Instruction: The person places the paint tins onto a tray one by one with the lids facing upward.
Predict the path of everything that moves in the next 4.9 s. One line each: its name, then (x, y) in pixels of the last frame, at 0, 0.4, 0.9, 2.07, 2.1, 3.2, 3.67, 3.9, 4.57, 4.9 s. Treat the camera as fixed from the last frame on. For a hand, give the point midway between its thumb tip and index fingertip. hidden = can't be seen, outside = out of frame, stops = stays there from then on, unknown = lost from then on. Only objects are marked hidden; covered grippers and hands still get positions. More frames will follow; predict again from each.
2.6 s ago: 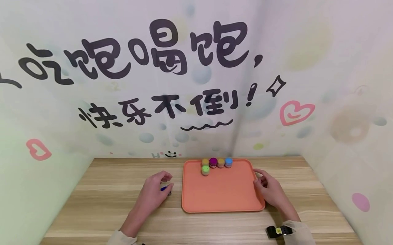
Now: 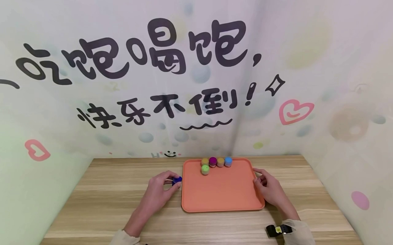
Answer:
dark blue paint tin: (177, 181) (181, 183) (190, 184) (208, 177) (208, 176) (215, 169) stops
left hand: (180, 180) (184, 181) (193, 184) (210, 178) (210, 177) (218, 169) stops

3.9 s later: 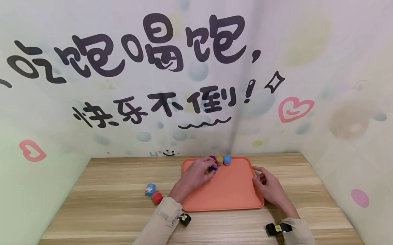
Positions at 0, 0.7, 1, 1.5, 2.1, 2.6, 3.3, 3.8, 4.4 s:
left hand: (216, 170) (215, 169) (215, 170) (215, 171) (215, 170) (216, 171) (208, 174) (199, 176) (186, 175)

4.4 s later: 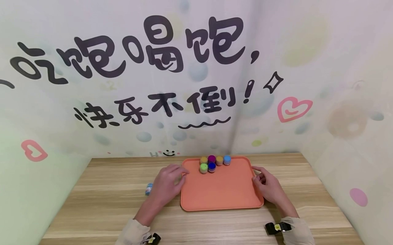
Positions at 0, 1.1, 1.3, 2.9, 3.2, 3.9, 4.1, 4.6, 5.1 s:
light blue paint tin: (149, 189) (149, 189) (149, 189) (150, 187) (151, 185) (158, 180) (161, 179) (171, 178) (181, 178)
left hand: (186, 174) (167, 179) (164, 179) (154, 185) (156, 183) (161, 178) (164, 178) (173, 177) (183, 178)

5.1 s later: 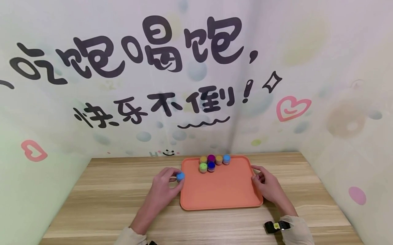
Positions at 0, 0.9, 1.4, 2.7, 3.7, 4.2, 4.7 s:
light blue paint tin: (181, 178) (197, 178) (205, 177) (216, 168) stops
left hand: (182, 177) (198, 179) (207, 178) (218, 166) stops

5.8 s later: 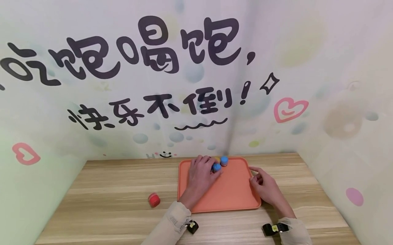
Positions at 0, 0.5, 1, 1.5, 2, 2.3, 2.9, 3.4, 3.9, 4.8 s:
left hand: (219, 167) (214, 168) (202, 171) (193, 172) (180, 176) (172, 180) (160, 185) (156, 191) (157, 193) (160, 191)

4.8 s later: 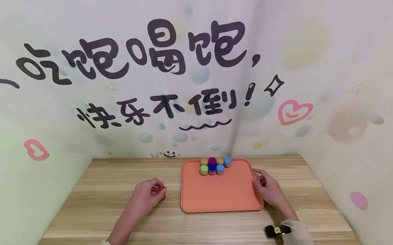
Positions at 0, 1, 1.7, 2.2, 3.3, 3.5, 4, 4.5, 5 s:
red paint tin: (162, 192) (173, 184) (185, 181) (194, 179) (212, 172) (214, 170) (222, 169) (227, 166) (229, 167)
left hand: (164, 189) (176, 184) (188, 182) (198, 181) (216, 174) (218, 173) (225, 171) (230, 169) (231, 169)

